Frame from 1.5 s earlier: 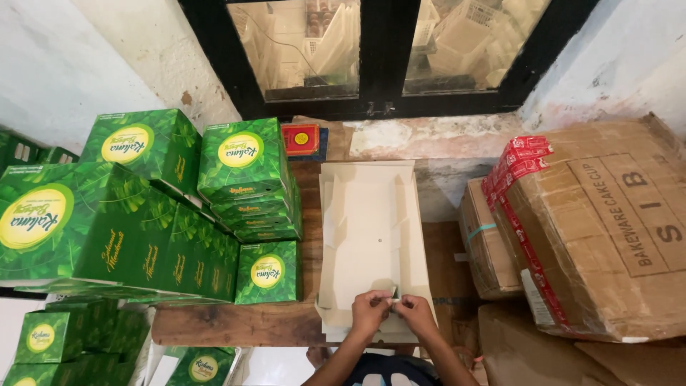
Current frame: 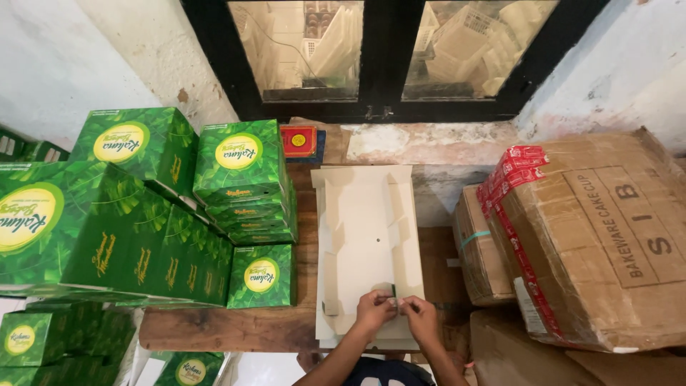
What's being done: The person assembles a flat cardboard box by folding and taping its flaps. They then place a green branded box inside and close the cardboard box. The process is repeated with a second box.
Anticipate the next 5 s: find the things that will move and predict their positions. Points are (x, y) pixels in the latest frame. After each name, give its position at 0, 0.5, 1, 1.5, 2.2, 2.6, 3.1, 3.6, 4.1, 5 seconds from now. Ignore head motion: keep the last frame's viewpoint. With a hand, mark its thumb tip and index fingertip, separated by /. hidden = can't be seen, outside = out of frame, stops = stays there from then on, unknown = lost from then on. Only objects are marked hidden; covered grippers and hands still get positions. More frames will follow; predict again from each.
left hand: (391, 302)/(393, 298) (394, 301)/(395, 301) (361, 290)/(356, 280) (327, 304)/(327, 308) (324, 300)/(327, 303) (324, 299)/(327, 298) (357, 308)/(348, 303) (353, 307)/(348, 306) stops
right hand: (401, 304)/(399, 307) (395, 305)/(404, 307) (383, 302)/(392, 283) (334, 324)/(335, 311) (344, 322)/(354, 318) (355, 308)/(361, 316) (360, 306)/(363, 303) (356, 301)/(359, 304) (368, 305)/(362, 302) (363, 301)/(362, 303)

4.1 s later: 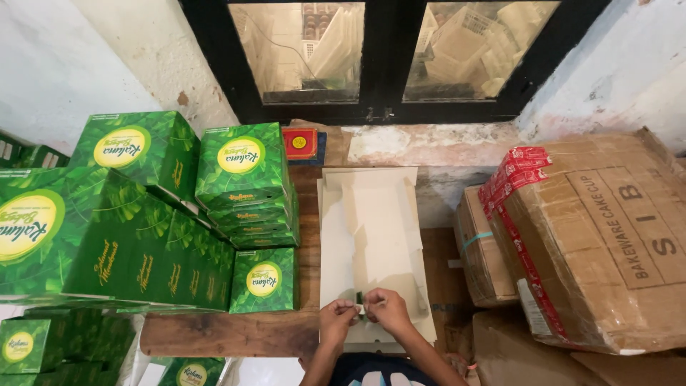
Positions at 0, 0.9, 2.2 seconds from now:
flat cardboard box blank: (386, 249) (382, 246) (377, 265)
left hand: (356, 308)/(354, 307) (360, 311)/(355, 311) (348, 266)/(348, 265)
right hand: (371, 309)/(365, 306) (365, 305)/(364, 307) (350, 289)/(353, 277)

